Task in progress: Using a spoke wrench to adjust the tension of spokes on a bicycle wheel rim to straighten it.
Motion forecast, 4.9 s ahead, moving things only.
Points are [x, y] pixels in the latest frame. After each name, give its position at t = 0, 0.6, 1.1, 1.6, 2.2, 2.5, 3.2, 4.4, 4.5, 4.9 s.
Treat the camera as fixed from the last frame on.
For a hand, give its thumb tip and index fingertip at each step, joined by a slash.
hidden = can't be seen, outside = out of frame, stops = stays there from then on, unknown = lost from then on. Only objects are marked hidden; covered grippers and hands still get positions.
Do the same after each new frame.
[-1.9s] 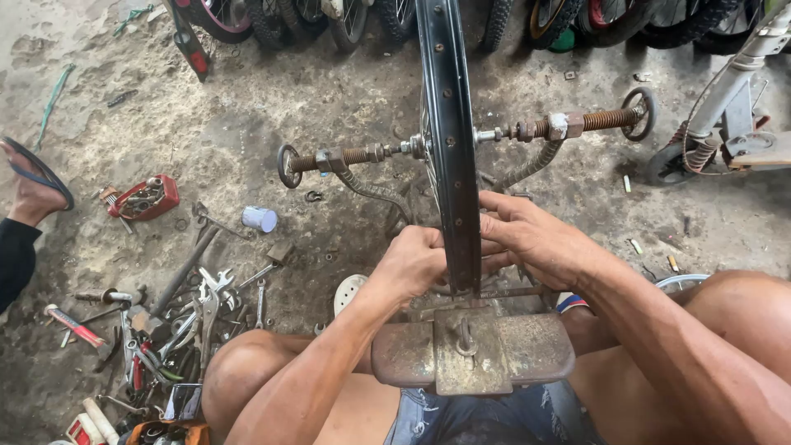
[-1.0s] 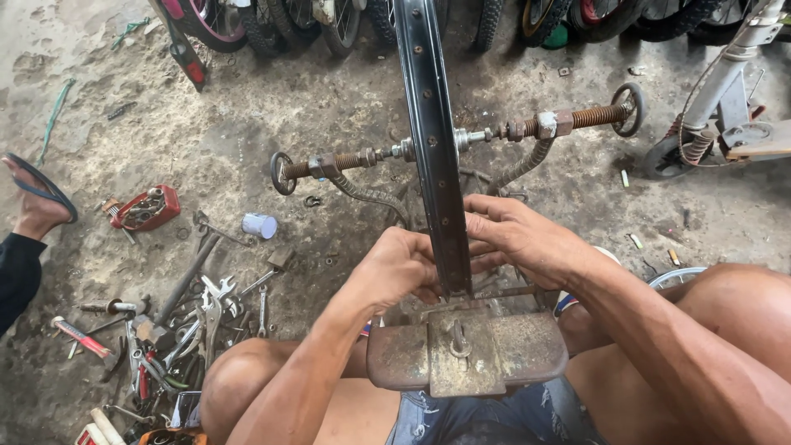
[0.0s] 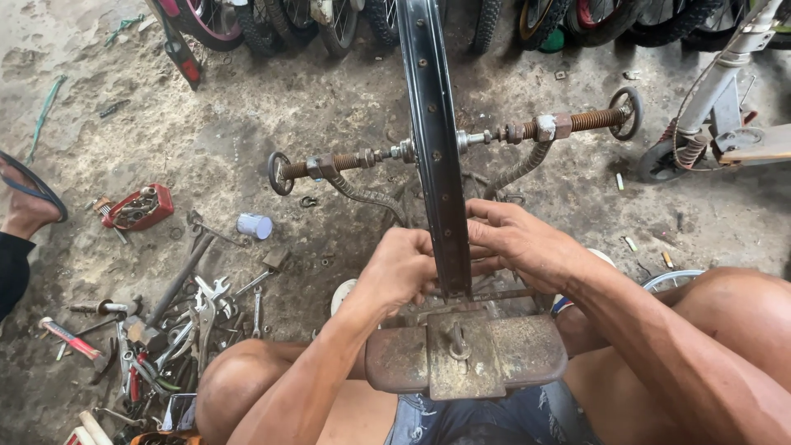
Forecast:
black spoked bicycle wheel: [435, 146] [439, 144] [441, 144] [442, 145] [425, 147] [423, 149] [412, 142] [411, 142] [413, 140] [418, 145]
round metal spoke wrench: hidden [400, 210] [414, 228] [430, 263] [413, 259] [402, 257] [376, 254] [407, 272] [412, 278] [398, 274]
left hand: [451, 264]/[442, 270] [397, 210]/[390, 213] [411, 227]/[403, 229] [431, 262]/[421, 265] [418, 260]/[409, 262] [422, 267]/[416, 266] [371, 252]/[368, 253] [404, 268]/[392, 261] [410, 275]/[397, 268] [392, 267]/[386, 267]
right hand: [460, 221]/[439, 223] [461, 243]/[449, 225] [457, 253]/[443, 235] [458, 256]/[443, 223] [451, 225]/[453, 204] [447, 234]/[437, 215] [440, 240]/[446, 207] [441, 249]/[446, 262] [442, 245]/[448, 259] [442, 247]/[453, 259]

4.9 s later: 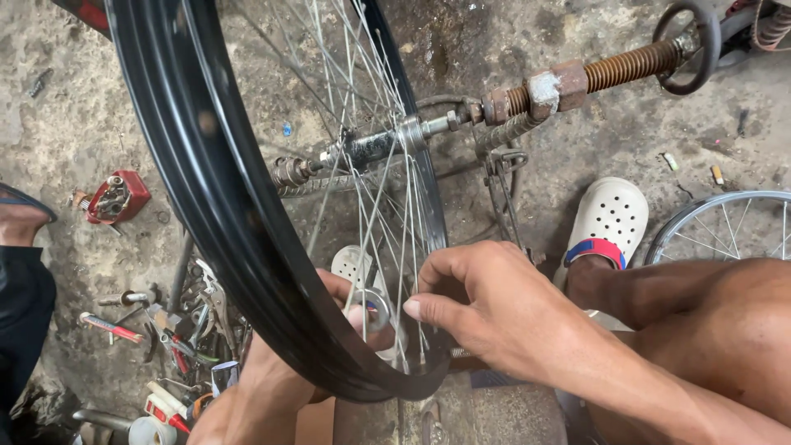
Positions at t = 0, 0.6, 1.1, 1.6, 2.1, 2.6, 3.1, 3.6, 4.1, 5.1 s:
black spoked bicycle wheel: [351, 151] [350, 156] [350, 157] [354, 151] [381, 138] [382, 138] [391, 137] [394, 140] [390, 138] [396, 142]
round metal spoke wrench: [370, 310] [408, 328] [408, 335] [428, 321] [425, 315] [422, 310] [419, 305] [409, 294] [397, 281] [363, 265]
left hand: [359, 309]/[357, 298] [403, 330]/[392, 319] [402, 331]/[408, 321] [436, 317]/[404, 315] [427, 300]/[415, 302] [421, 291]/[410, 301] [414, 310]/[425, 294] [424, 309]/[419, 303] [403, 281]/[398, 283] [359, 264]/[356, 265]
right hand: [406, 304]/[426, 305] [412, 313]/[429, 310] [414, 314]/[427, 309] [422, 269]/[439, 224] [428, 250]/[420, 202] [405, 269]/[394, 201] [418, 249]/[406, 212] [417, 257]/[408, 217] [419, 261]/[405, 213] [410, 227]/[408, 167]

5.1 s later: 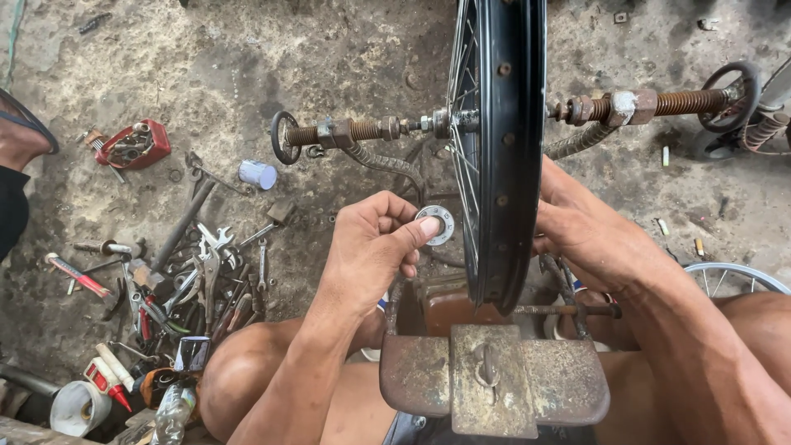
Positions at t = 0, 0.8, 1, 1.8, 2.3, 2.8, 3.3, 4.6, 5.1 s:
black spoked bicycle wheel: [499, 121] [499, 121] [498, 121] [481, 116] [472, 117] [482, 116] [489, 120] [494, 122] [502, 118]
round metal spoke wrench: [434, 225] [435, 229] [440, 235] hidden hidden hidden hidden [467, 277] [476, 277]
left hand: [432, 222]/[425, 225] [433, 226]/[426, 229] [439, 232]/[430, 233] [473, 275]/[466, 276] [480, 278]/[486, 271] [475, 286]/[484, 276] [482, 278]/[479, 277] [471, 277]/[470, 272] [471, 284]/[483, 275]
right hand: [502, 191]/[490, 151] [501, 219]/[483, 175] [496, 225]/[479, 191] [490, 219]/[494, 154] [488, 218]/[501, 154] [485, 222]/[491, 152] [485, 227]/[484, 160] [486, 227]/[484, 157] [489, 228]/[487, 194]

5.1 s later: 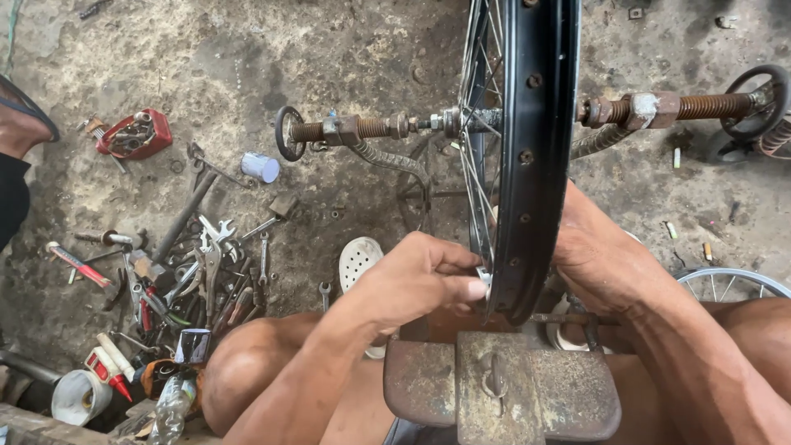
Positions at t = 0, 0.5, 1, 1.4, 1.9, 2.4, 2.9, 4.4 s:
round metal spoke wrench: [484, 282] [488, 279] [487, 286] [485, 261] [420, 200] [418, 202] [411, 200] [444, 254]
left hand: [480, 290]/[491, 280] [490, 279]/[482, 274] [500, 276]/[474, 277] [491, 258]/[478, 261] [414, 203]/[410, 201] [413, 203]/[406, 202] [406, 204]/[399, 198] [443, 253]/[431, 256]
right hand: [503, 233]/[499, 197] [508, 221]/[502, 215] [507, 222]/[504, 216] [508, 217]/[506, 217] [513, 234]/[510, 190] [533, 214]/[533, 204] [523, 225]/[505, 216] [522, 237]/[510, 248]

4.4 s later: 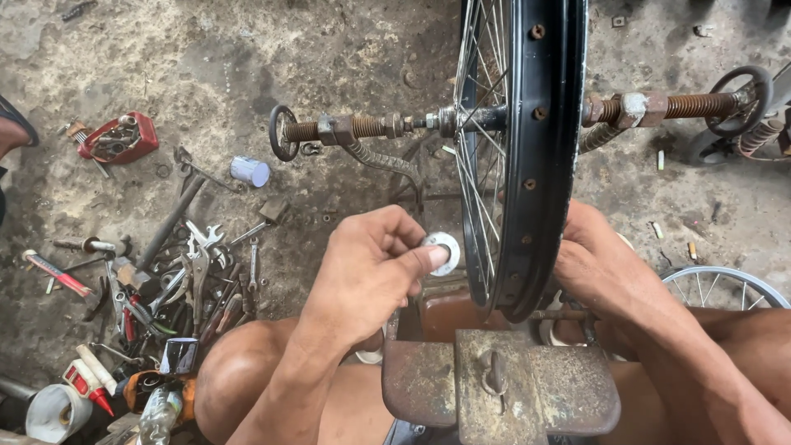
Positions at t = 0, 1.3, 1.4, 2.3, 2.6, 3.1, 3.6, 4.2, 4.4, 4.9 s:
black spoked bicycle wheel: [514, 120] [500, 119] [480, 116] [476, 113] [472, 117] [506, 124] [518, 124] stops
round metal spoke wrench: [440, 253] [452, 267] [447, 265] [486, 290] [491, 285] [492, 283] [494, 280] [474, 274] [483, 277] [485, 282]
left hand: [438, 252]/[426, 255] [450, 264]/[442, 264] [446, 263]/[443, 261] [473, 270]/[469, 277] [480, 263]/[472, 271] [486, 283]/[482, 279] [491, 282]/[474, 280] [476, 270]/[468, 272] [479, 276]/[476, 272] [489, 283]/[478, 282]
right hand: [516, 237]/[503, 248] [511, 236]/[483, 222] [501, 236]/[476, 230] [509, 240]/[480, 230] [503, 245]/[478, 238] [511, 249]/[489, 245] [512, 249]/[489, 233] [517, 247]/[493, 226] [517, 238]/[487, 235] [501, 247]/[486, 255]

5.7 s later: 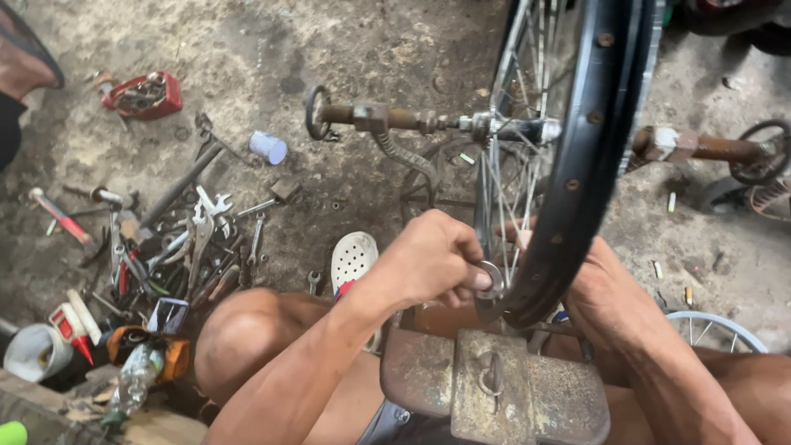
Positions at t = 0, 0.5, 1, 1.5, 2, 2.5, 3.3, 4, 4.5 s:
left hand: [483, 277]/[480, 272] [505, 280]/[487, 281] [498, 272]/[483, 275] [483, 280]/[492, 279] [494, 278]/[478, 276] [487, 274]/[480, 274] [497, 277]/[488, 279] [504, 273]/[479, 278] [506, 274]/[479, 281]
right hand: [533, 240]/[512, 238] [536, 231]/[516, 229] [534, 235]/[511, 230] [535, 239]/[507, 230] [526, 257]/[499, 241] [522, 255]/[499, 264] [521, 258]/[498, 238] [528, 248]/[500, 250] [529, 254]/[504, 261]

